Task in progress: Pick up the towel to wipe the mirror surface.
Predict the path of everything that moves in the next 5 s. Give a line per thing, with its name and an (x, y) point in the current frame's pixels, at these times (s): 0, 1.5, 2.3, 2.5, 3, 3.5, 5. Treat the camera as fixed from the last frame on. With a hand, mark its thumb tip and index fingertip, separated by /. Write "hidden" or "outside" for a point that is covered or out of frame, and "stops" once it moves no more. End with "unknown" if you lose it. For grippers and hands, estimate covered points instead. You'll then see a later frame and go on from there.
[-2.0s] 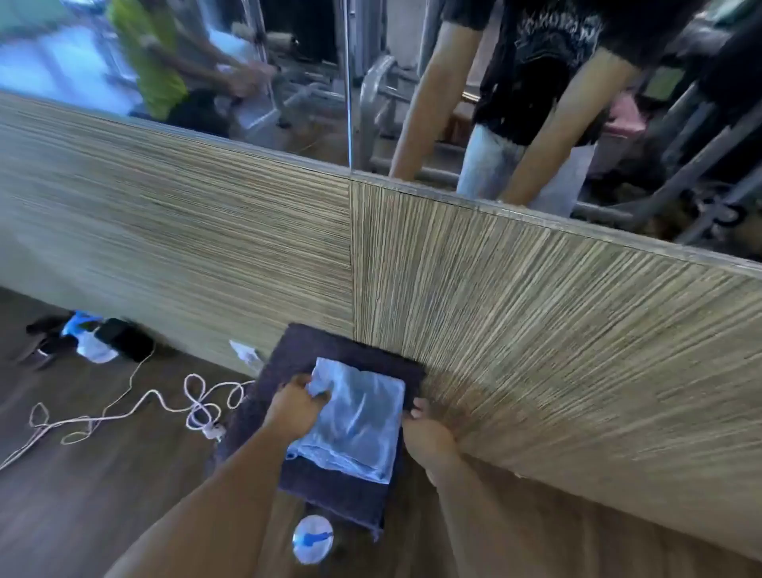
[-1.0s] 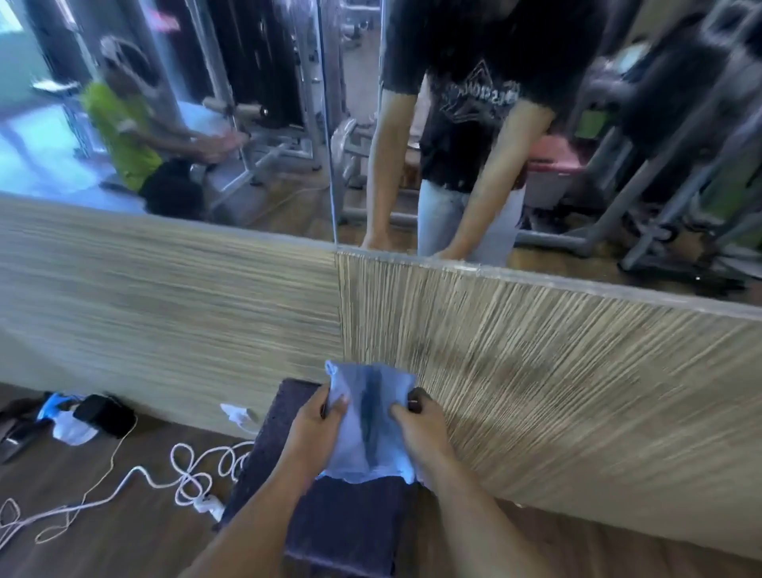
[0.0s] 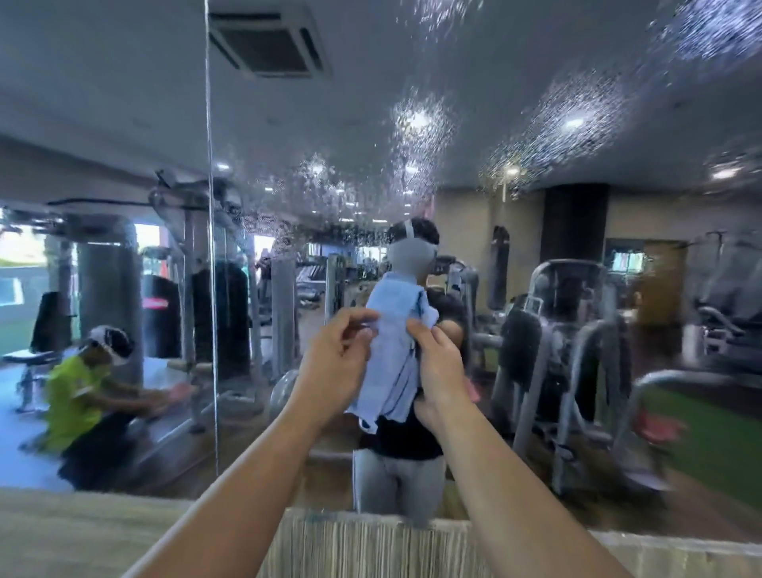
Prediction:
light blue towel: (391, 352) (299, 148) (263, 65) (314, 121) (280, 82) (244, 100) (302, 122)
left hand: (365, 330)/(379, 319) (312, 148)/(290, 111) (275, 46)/(245, 8) (335, 121)/(339, 78) (296, 72)/(293, 27) (246, 81)/(236, 44) (316, 133)/(327, 78)
right hand: (405, 324)/(395, 328) (324, 124)/(304, 127) (374, 140)/(395, 104) stops

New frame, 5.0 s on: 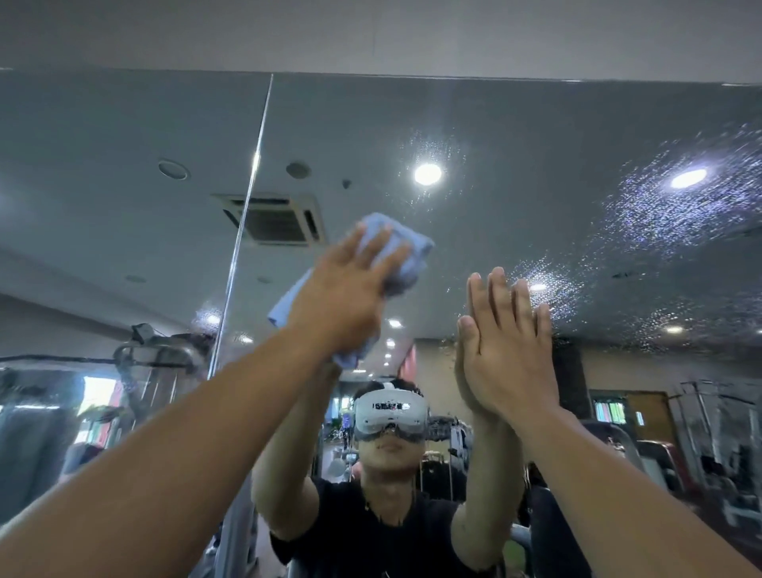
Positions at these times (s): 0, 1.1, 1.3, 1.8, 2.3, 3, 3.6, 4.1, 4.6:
light blue towel: (355, 286) (409, 367) (323, 308) (440, 372) (374, 246) (352, 280) (364, 326) (487, 317) (409, 287)
left hand: (370, 299)/(394, 239) (425, 379)/(455, 338) (322, 304)/(329, 258) (459, 390)/(482, 341) (394, 238)/(385, 201) (370, 267)/(358, 227) (375, 320)/(386, 278) (521, 319)/(524, 279) (432, 270)/(435, 231)
right hand: (472, 317)/(479, 270) (577, 327)/(570, 284) (578, 328)/(570, 282) (581, 329)/(574, 283) (568, 325)/(567, 285) (580, 327)/(578, 280) (578, 329)/(581, 279) (588, 327)/(582, 280) (582, 328)/(584, 280)

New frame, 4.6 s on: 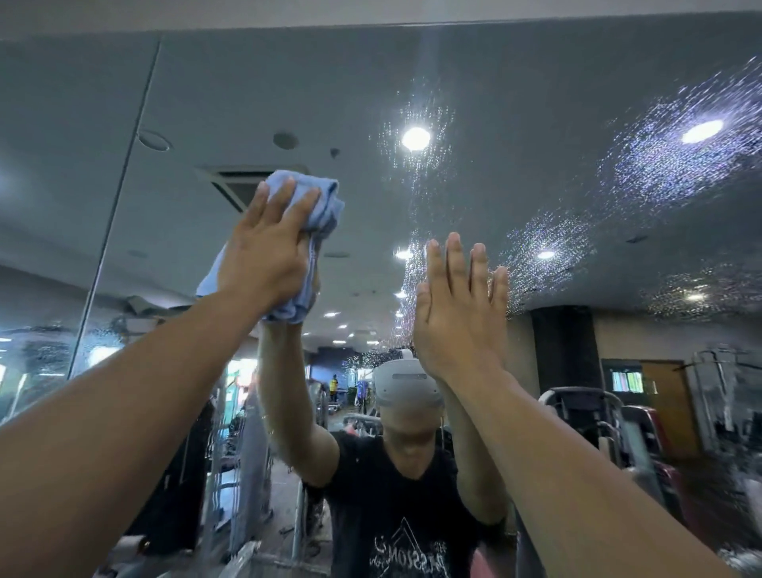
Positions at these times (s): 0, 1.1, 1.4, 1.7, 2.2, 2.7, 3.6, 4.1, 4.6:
light blue towel: (280, 247) (290, 290) (321, 341) (303, 275) (321, 234) (418, 209) (388, 241) (372, 363) (378, 381)
left hand: (300, 229)/(307, 191) (311, 295)/(338, 262) (345, 351)/(374, 314) (318, 269)/(336, 232) (339, 225)/(351, 189) (444, 203)/(462, 154) (412, 247)/(439, 219) (378, 383)/(428, 377) (389, 407)/(438, 405)
right hand: (429, 282)/(443, 236) (431, 282)/(442, 238) (426, 284)/(440, 239) (440, 284)/(441, 237) (513, 273)/(512, 229) (512, 273)/(524, 228) stops

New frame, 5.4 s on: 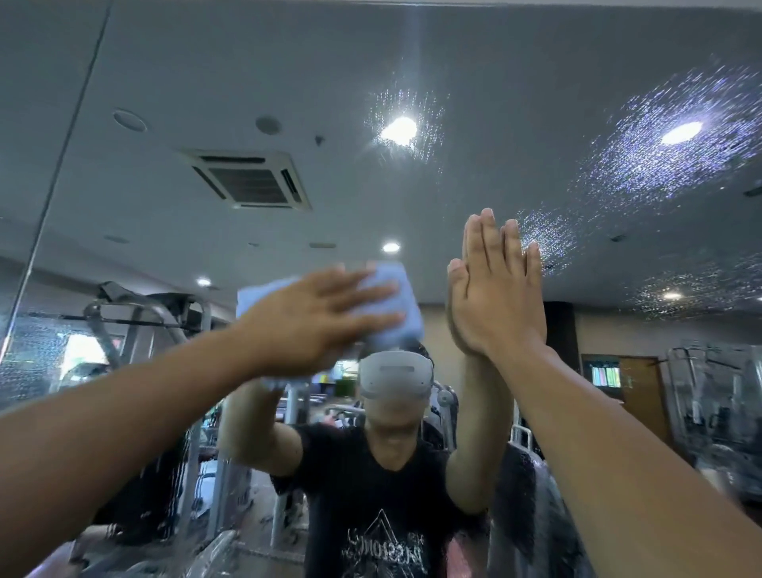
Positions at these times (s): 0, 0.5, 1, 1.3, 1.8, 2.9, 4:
light blue towel: (333, 318) (346, 373) (351, 366) (301, 274) (298, 354) (446, 172) (494, 352)
left hand: (355, 333)/(395, 305) (355, 401)/(406, 396) (369, 380)/(417, 364) (327, 280)/(355, 251) (322, 377)/(361, 347) (468, 168)/(484, 124) (507, 364)/(556, 348)
right hand: (463, 262)/(480, 216) (464, 262)/(479, 215) (463, 259)/(481, 215) (464, 260)/(479, 215) (465, 261)/(479, 215) (592, 254)/(590, 214) (606, 272)/(606, 226)

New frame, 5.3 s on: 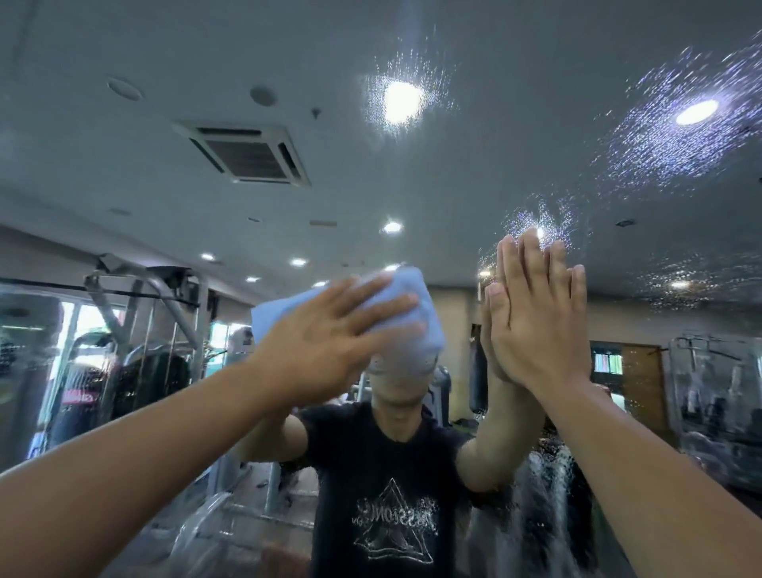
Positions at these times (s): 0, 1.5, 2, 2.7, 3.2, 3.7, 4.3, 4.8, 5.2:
light blue towel: (351, 328) (376, 362) (382, 342) (414, 161) (320, 170) (415, 137) (448, 300) (465, 222) (491, 156)
left hand: (367, 341)/(412, 320) (381, 377)/(435, 381) (391, 353)/(443, 337) (439, 158)/(450, 101) (342, 159)/(347, 116) (441, 136)/(450, 78) (458, 327)/(507, 305) (484, 236)/(519, 212) (520, 151)/(532, 127)
right hand: (501, 284)/(516, 238) (503, 286)/(514, 239) (502, 283)/(513, 238) (545, 272)/(557, 228) (550, 273)/(566, 228) (547, 274)/(567, 231) (570, 277)/(578, 233) (618, 289)/(621, 241) (644, 290)/(650, 242)

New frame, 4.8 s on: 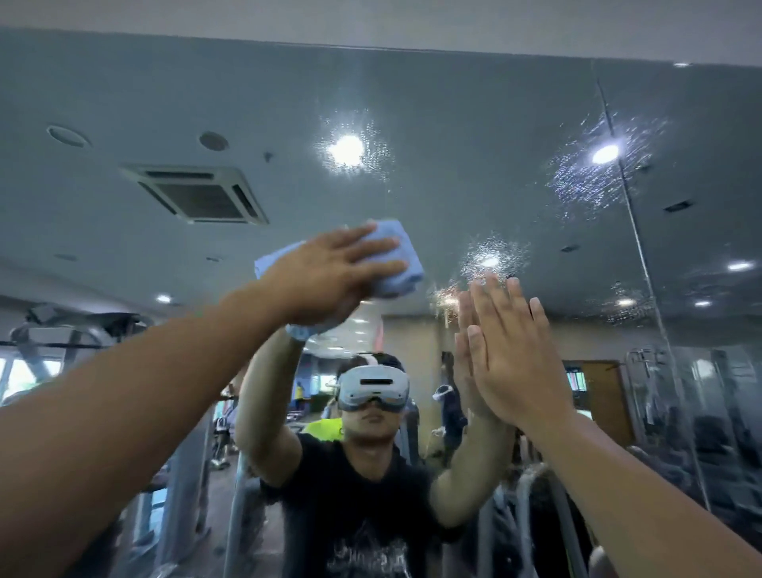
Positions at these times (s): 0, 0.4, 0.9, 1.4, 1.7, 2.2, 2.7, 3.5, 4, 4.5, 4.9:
light blue towel: (342, 272) (363, 212) (382, 370) (381, 266) (390, 422) (398, 294) (399, 329) (399, 318) (377, 434) (367, 366) (339, 286)
left hand: (361, 284)/(391, 261) (383, 208)/(401, 185) (400, 382)/(440, 373) (398, 266)/(425, 238) (389, 435)/(456, 428) (425, 300)/(447, 272) (418, 338)/(452, 321) (418, 327)/(449, 308) (384, 469)/(441, 448) (391, 380)/(422, 345) (361, 280)/(370, 239)
right hand: (477, 327)/(480, 283) (504, 326)/(508, 282) stops

